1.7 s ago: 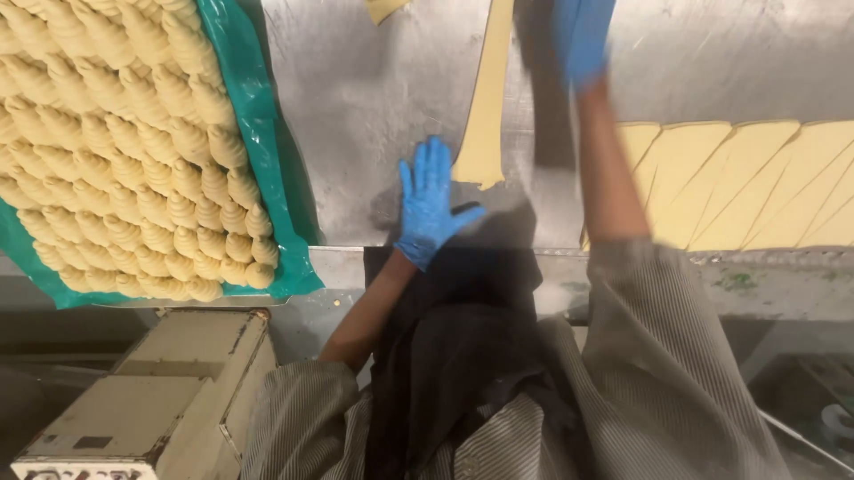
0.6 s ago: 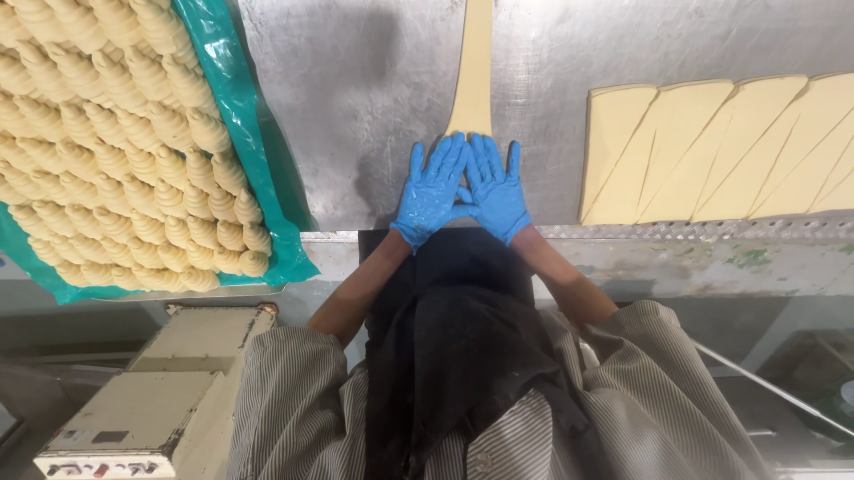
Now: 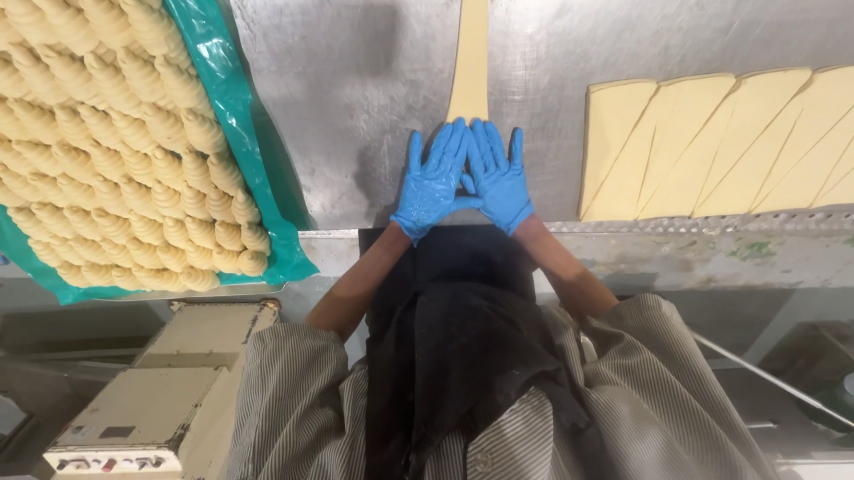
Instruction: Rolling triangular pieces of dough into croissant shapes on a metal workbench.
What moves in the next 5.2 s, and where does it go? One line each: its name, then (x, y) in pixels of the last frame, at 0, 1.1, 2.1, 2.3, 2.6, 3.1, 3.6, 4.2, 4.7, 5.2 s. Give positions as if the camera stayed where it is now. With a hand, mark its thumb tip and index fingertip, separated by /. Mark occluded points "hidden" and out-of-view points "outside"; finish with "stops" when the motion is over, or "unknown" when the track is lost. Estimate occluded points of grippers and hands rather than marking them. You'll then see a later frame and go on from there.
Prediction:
dough triangle / croissant: (468, 101) (469, 101) (466, 82) (467, 80) (470, 69) (507, 63) (524, 90) (530, 107) (525, 108) (567, 95)
left hand: (481, 204)/(465, 134) (458, 144)/(464, 112) (451, 121)/(463, 87) (455, 116)/(464, 77) (459, 105)/(476, 58) (490, 77)/(506, 51) (513, 112)/(525, 65) (525, 136)/(542, 91) (532, 142)/(551, 86) (558, 149)/(577, 80)
right hand: (463, 175)/(472, 134) (469, 142)/(469, 123) (461, 118)/(465, 93) (459, 114)/(466, 85) (464, 104)/(470, 74) (499, 111)/(514, 39) (539, 133)/(560, 128) (555, 141)/(580, 135) (551, 140)/(578, 134) (577, 162)/(592, 146)

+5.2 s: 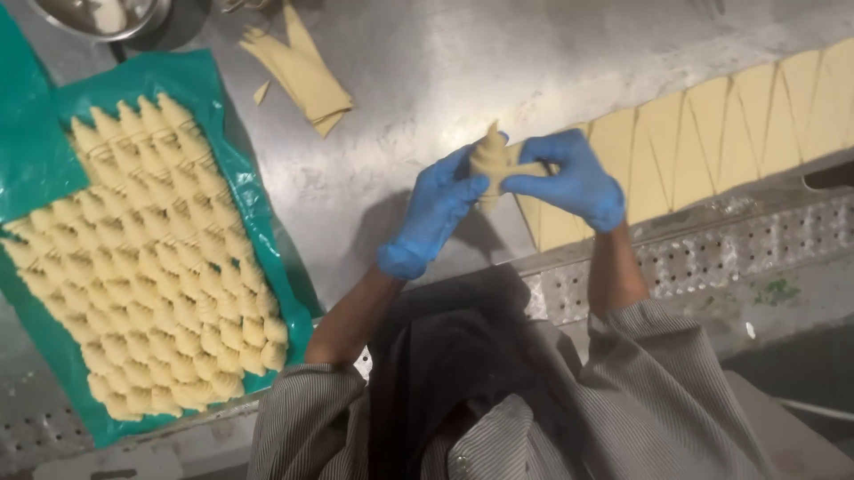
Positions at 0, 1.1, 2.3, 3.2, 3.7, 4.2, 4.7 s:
dough triangle / croissant: (491, 164) (457, 189) (443, 185) (280, 349) (277, 356) (269, 389) (269, 389)
dough triangle / croissant: (314, 77) (314, 77) (314, 77) (314, 77) (314, 77) (326, 82) (417, 167)
left hand: (485, 184)/(489, 150) (448, 202)/(454, 171) (443, 199)/(441, 175) (293, 344)/(262, 355) (291, 343)/(254, 364) (380, 231)/(373, 220) (415, 205)/(430, 191)
right hand: (503, 193)/(511, 183) (476, 189)/(485, 182) (462, 172)/(466, 179) (445, 155)/(441, 132) (390, 119)/(388, 79) (378, 106)/(367, 93) (445, 217)/(431, 197)

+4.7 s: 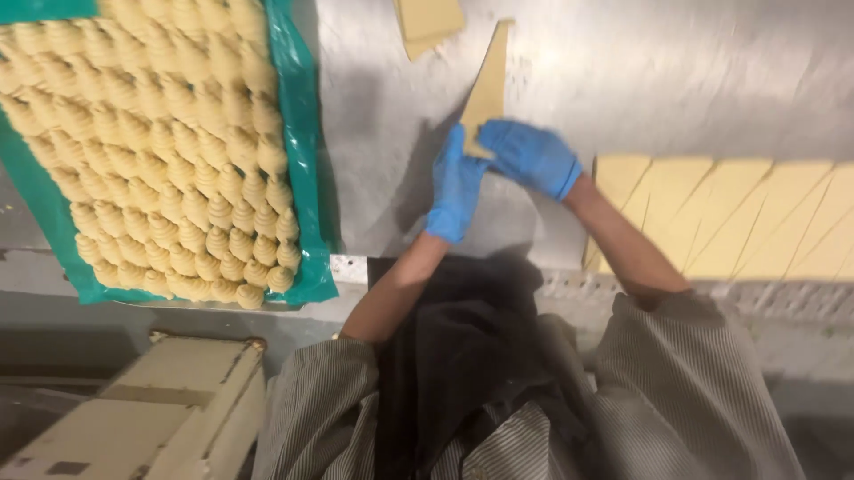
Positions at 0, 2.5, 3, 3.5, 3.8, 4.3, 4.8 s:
dough triangle / croissant: (486, 100) (470, 141) (477, 168) (468, 168) (465, 164) (464, 159) (465, 155)
left hand: (449, 129)/(468, 116) (496, 241)/(480, 192) (473, 240)/(445, 185) (474, 260)/(458, 209) (476, 261)/(460, 197) (475, 263)/(461, 200) (477, 246)/(457, 182)

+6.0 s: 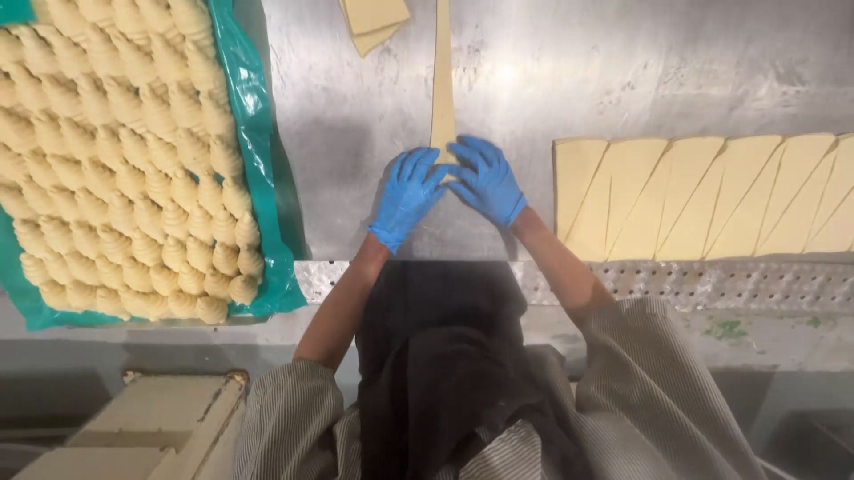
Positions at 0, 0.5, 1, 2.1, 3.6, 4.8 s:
dough triangle / croissant: (444, 144) (442, 137) (458, 141) (503, 198) (529, 199) (536, 200)
left hand: (442, 184)/(443, 167) (439, 183)/(450, 147) (445, 147)/(450, 122) (497, 219)/(510, 187) (523, 223)/(540, 188) (528, 218)/(546, 188)
right hand: (450, 185)/(450, 167) (444, 176)/(445, 158) (463, 169)/(471, 132) (514, 223)/(533, 216) (543, 211)/(555, 209) (562, 199)/(569, 201)

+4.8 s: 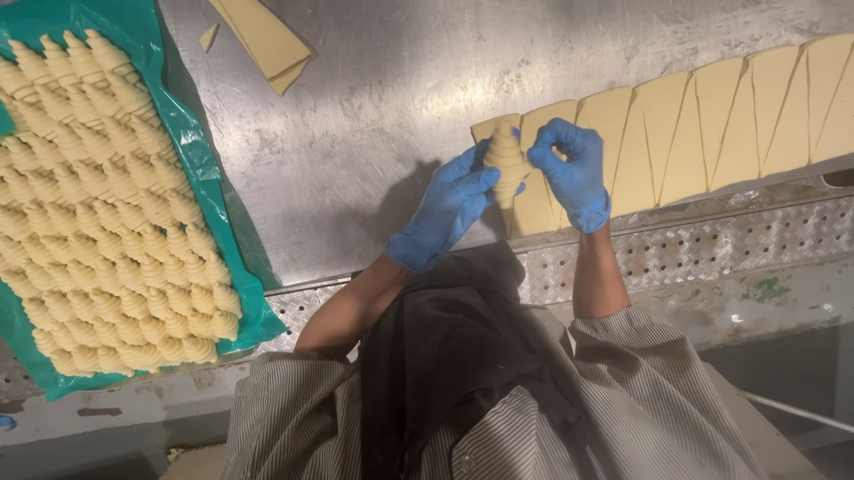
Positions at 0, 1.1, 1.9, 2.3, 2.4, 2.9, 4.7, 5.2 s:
dough triangle / croissant: (504, 163) (504, 157) (308, 312) (304, 314) (303, 317) hidden (289, 340) (289, 340)
left hand: (493, 172)/(506, 145) (494, 176)/(506, 140) (308, 315)/(274, 325) (303, 317)/(272, 325) (304, 317)/(270, 327) (167, 262)/(115, 264) unknown
right hand: (526, 154)/(533, 154) (514, 128)/(525, 133) (411, 132)/(410, 103) (429, 121)/(424, 101) (425, 110)/(427, 107) (417, 102)/(419, 74) (169, 115)/(134, 18) (152, 174)/(142, 140)

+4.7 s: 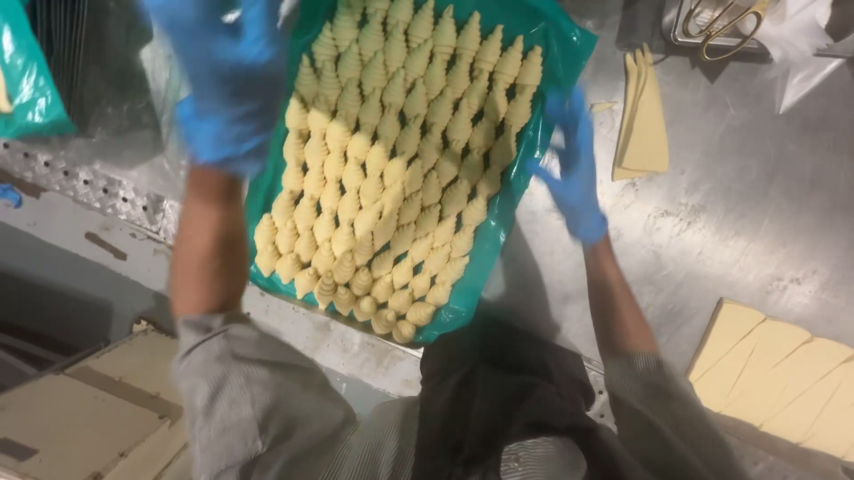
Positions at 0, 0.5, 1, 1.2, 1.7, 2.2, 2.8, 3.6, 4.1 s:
flat dough triangle: (647, 127) (647, 127) (647, 127) (647, 127) (647, 127) (687, 153) (714, 164) (657, 332) (633, 330)
green plastic cover sheet: hidden (347, 141) (380, 157) (372, 159) (362, 165) stops
right hand: (524, 168)/(584, 95) (482, 207)/(491, 171) (450, 177)/(457, 203) (443, 169)/(442, 184) (555, 184)/(587, 167) (636, 190)/(652, 157) (698, 149)/(692, 148) (649, 315)/(619, 303) (605, 291)/(595, 284)

